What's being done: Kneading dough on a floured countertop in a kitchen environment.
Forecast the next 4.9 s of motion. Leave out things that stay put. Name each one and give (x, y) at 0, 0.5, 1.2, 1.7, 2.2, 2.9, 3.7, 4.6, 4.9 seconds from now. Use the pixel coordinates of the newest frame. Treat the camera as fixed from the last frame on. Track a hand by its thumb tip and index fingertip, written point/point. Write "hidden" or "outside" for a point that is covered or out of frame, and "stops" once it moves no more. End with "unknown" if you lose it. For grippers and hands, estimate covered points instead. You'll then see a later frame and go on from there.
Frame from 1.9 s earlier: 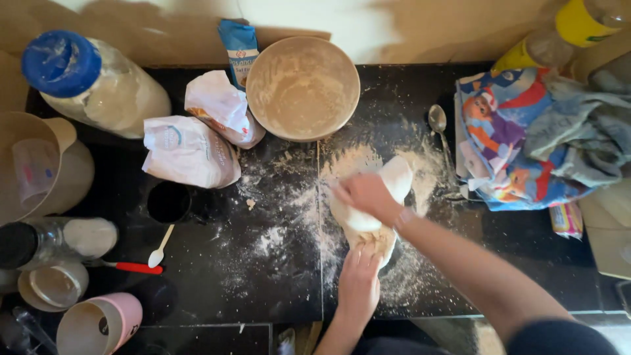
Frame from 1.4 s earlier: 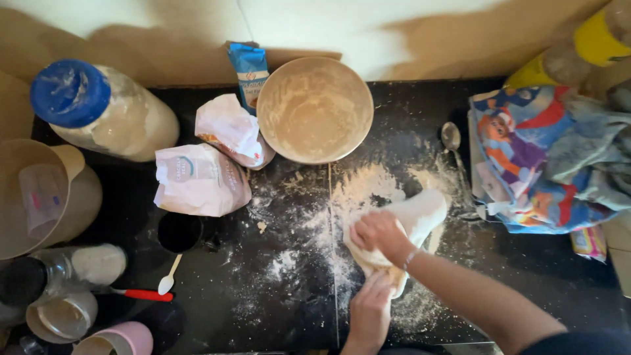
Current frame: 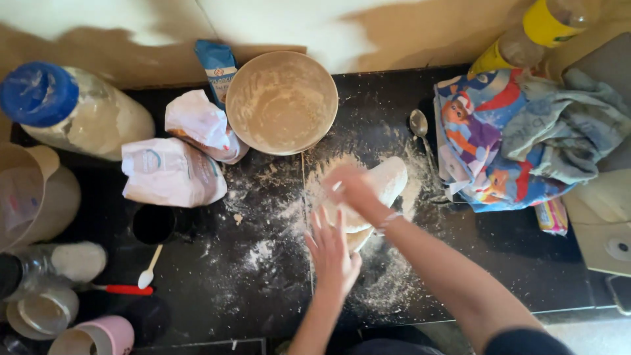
pale lump of dough: (363, 203) (373, 222) (380, 226) (383, 203) (381, 222) (383, 216) (379, 212) (386, 206) (383, 232)
left hand: (354, 249)/(338, 207) (358, 203)/(359, 179) (381, 186)/(377, 196) (394, 124)/(385, 134) (396, 185)/(389, 201) (399, 150)/(395, 162) (332, 207)/(328, 193) (396, 133)/(389, 134) (406, 181)/(391, 210)
right hand: (332, 191)/(328, 189) (370, 259)/(394, 231) (373, 263)/(393, 252) (378, 251)/(396, 253) (380, 261)/(393, 257) (385, 258)/(396, 250) (427, 214)/(424, 197) (379, 260)/(391, 219) (382, 257)/(392, 220)

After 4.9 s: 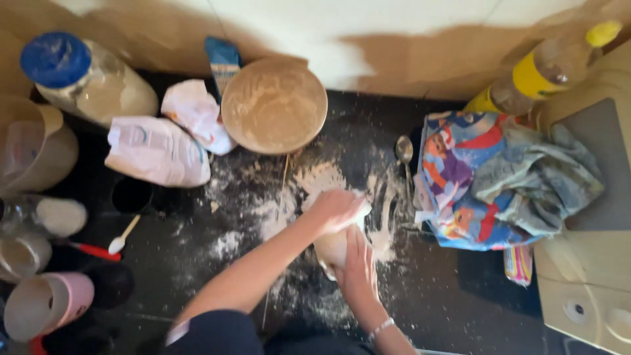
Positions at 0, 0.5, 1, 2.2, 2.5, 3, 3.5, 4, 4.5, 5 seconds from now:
pale lump of dough: (337, 240) (339, 221) (331, 233) (329, 230) (341, 211) (330, 231) (337, 216) (339, 225) (343, 214) (339, 225)
left hand: (366, 195)/(346, 219) (366, 166)/(359, 161) (382, 224)/(349, 234) (349, 202)/(339, 215) (377, 145)/(364, 150) (343, 212)/(327, 225) (364, 152)/(349, 156) (351, 184)/(346, 194) (372, 140)/(374, 155) (367, 192)/(350, 206)
right hand: (335, 264)/(349, 230) (332, 263)/(344, 231) (336, 260)/(351, 230) (333, 263)/(347, 237) (338, 253)/(350, 235) (333, 263)/(346, 234) (339, 256)/(352, 242) (331, 261)/(347, 254) (334, 254)/(349, 240) (333, 263)/(350, 247)

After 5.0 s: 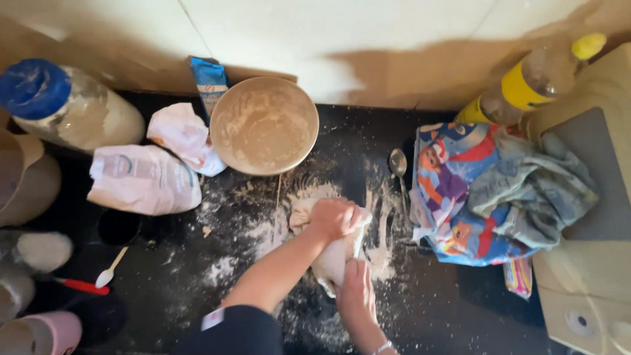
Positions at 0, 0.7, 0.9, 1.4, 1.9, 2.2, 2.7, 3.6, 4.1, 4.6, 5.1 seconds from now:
pale lump of dough: (333, 245) (335, 254) (328, 255) (341, 223) (336, 244) (339, 233) (340, 254) (336, 234) (340, 239) (342, 236) (339, 247)
left hand: (360, 209)/(344, 224) (376, 236)/(357, 245) (341, 226)/(322, 240) (370, 156)/(359, 158) (332, 217)/(333, 227) (351, 169)/(346, 174) (379, 233)/(363, 239) (353, 141)/(355, 167) (347, 198)/(344, 209) (372, 171)/(363, 188) (352, 214)/(352, 218)

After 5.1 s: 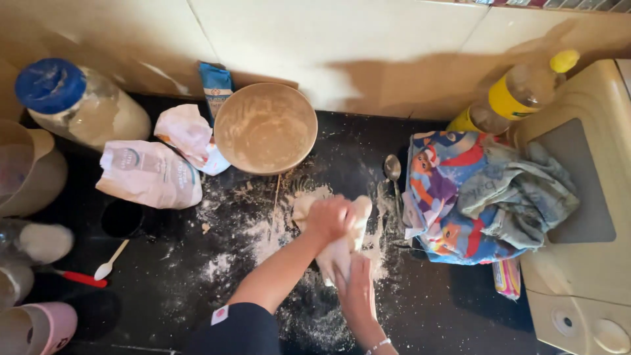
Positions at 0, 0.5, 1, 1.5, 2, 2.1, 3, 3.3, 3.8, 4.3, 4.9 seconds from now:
pale lump of dough: (338, 240) (328, 221) (326, 241) (323, 236) (326, 224) (325, 222) (329, 214) (334, 234) (327, 218) (338, 239) (325, 221)
left hand: (351, 208)/(351, 213) (334, 209)/(320, 219) (327, 266)/(326, 249) (322, 262)/(324, 257) (318, 268)/(326, 254) (322, 262)/(326, 257) (315, 270)/(326, 258) (320, 265)/(326, 255) (316, 273)/(324, 259) (314, 268)/(321, 257) (314, 274)/(322, 264)
right hand: (334, 267)/(343, 254) (353, 217)/(356, 204) (331, 219)/(334, 232) (312, 184)/(326, 201) (319, 172)/(325, 172) (315, 146)/(327, 150) (293, 152)/(302, 147) (301, 217)/(322, 227) (293, 179)/(302, 189) (330, 244)/(340, 255) (277, 186)/(295, 196)

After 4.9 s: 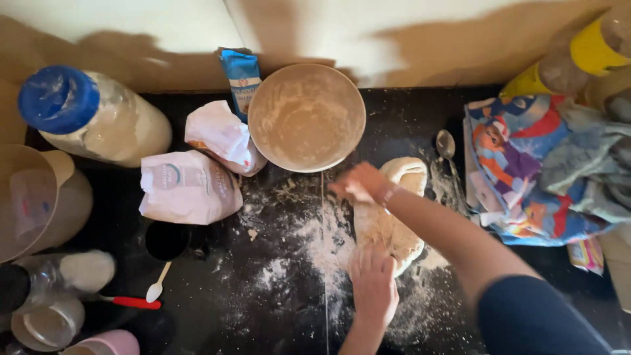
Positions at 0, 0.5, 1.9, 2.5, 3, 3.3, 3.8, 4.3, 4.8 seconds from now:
pale lump of dough: (388, 219) (400, 230) (404, 222) (398, 223) (404, 243) (398, 227) (397, 227) (396, 223) (403, 246)
left hand: (383, 276)/(392, 265) (385, 281)/(396, 261) (407, 287)/(400, 264) (401, 280)/(398, 271) (392, 279)/(385, 260) (395, 278)/(388, 261) (395, 274)/(387, 260) (395, 282)/(384, 262) (394, 287)/(383, 277)
right hand: (330, 186)/(349, 194) (359, 225)/(380, 227) (374, 144)/(373, 150) (379, 157)/(385, 169) (385, 218)/(403, 242) (382, 203)/(382, 211) (371, 170)/(376, 193) (380, 180)/(379, 190) (365, 230)/(383, 241)

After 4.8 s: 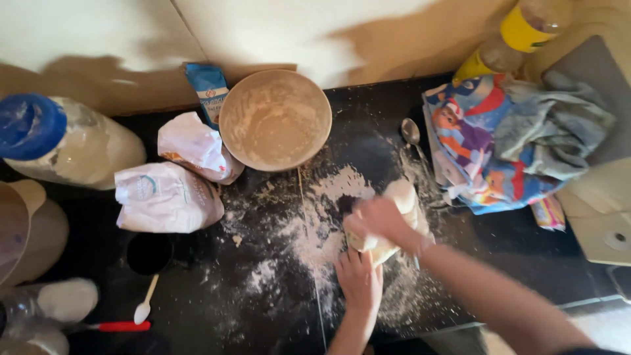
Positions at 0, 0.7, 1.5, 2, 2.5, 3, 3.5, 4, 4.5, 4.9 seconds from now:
pale lump of dough: (381, 224) (366, 199) (369, 205) (383, 234) (367, 206) (377, 247) (366, 212) (378, 239) (364, 212) (374, 234)
left hand: (379, 265)/(367, 256) (375, 261)/(359, 239) (363, 255)/(337, 203) (387, 255)/(375, 232) (393, 260)/(379, 244) (407, 280)/(391, 250) (404, 266)/(389, 232) (403, 275)/(397, 241) (401, 264)/(390, 229) (405, 264)/(391, 235)
right hand: (344, 213)/(362, 223) (329, 155)/(342, 160) (329, 183)/(340, 195) (371, 205)/(381, 214) (344, 133)/(350, 136) (356, 216)/(373, 238) (340, 129)/(347, 139) (358, 215)/(367, 231) (337, 127)/(345, 137) (361, 221)/(375, 239)

